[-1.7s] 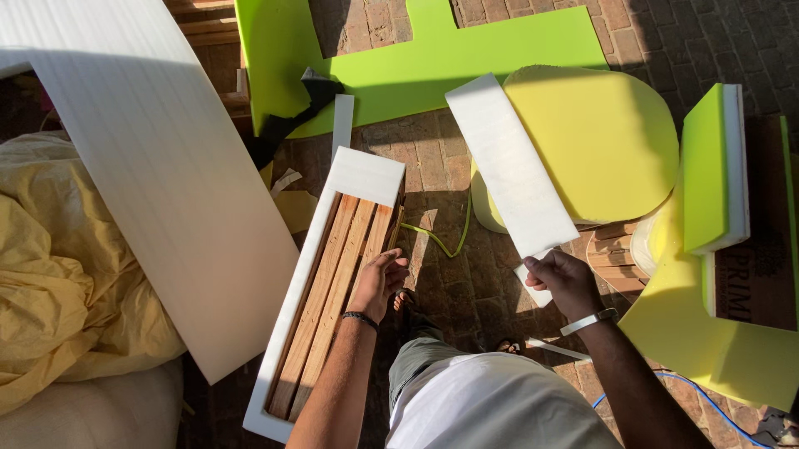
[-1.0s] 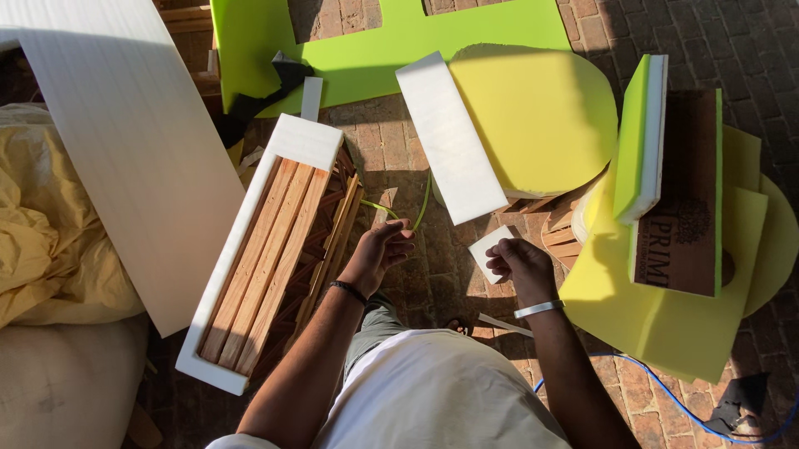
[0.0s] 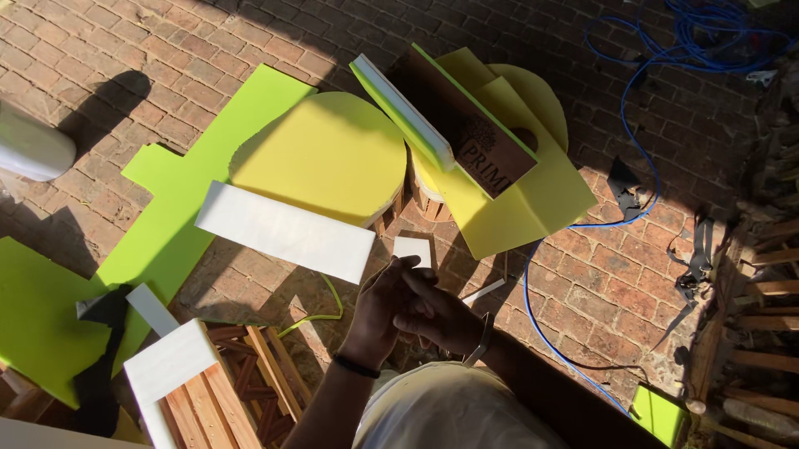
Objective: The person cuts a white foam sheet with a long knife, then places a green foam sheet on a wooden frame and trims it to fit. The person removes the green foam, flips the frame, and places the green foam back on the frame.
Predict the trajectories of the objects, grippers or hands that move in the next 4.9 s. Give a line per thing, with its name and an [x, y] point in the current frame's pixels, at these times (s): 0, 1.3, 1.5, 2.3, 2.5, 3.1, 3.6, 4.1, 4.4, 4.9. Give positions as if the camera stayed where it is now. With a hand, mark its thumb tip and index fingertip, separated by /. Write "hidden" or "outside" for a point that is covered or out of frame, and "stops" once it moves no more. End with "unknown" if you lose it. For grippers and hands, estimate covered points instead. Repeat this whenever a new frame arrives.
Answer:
left hand: [393, 265]/[420, 262] [672, 255]/[684, 283] [694, 233]/[705, 266] outside outside outside outside outside outside outside
right hand: [398, 320]/[401, 263] [617, 314]/[620, 290] [649, 302]/[672, 257] [779, 150]/[776, 134] [793, 107]/[787, 88] outside outside outside outside outside

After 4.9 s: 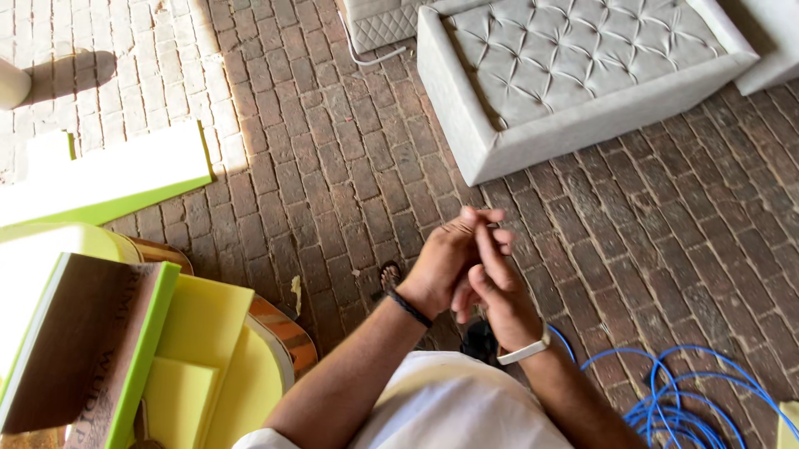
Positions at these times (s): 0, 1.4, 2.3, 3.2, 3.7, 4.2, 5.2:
left hand: [462, 205]/[495, 219] outside outside outside outside outside outside
right hand: [477, 267]/[475, 223] outside outside outside outside outside outside

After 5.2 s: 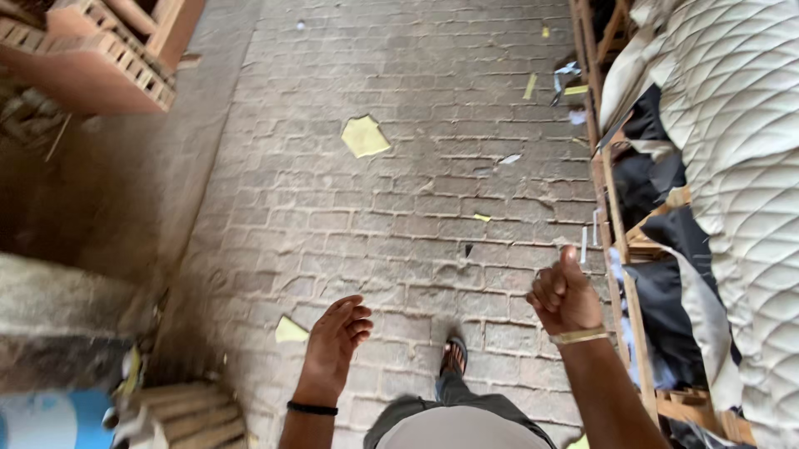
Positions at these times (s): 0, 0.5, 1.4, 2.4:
left hand: [344, 305]/[357, 300] [504, 355]/[499, 339] outside outside
right hand: [570, 247]/[561, 285] [628, 111]/[641, 136] [610, 359]/[632, 345] outside

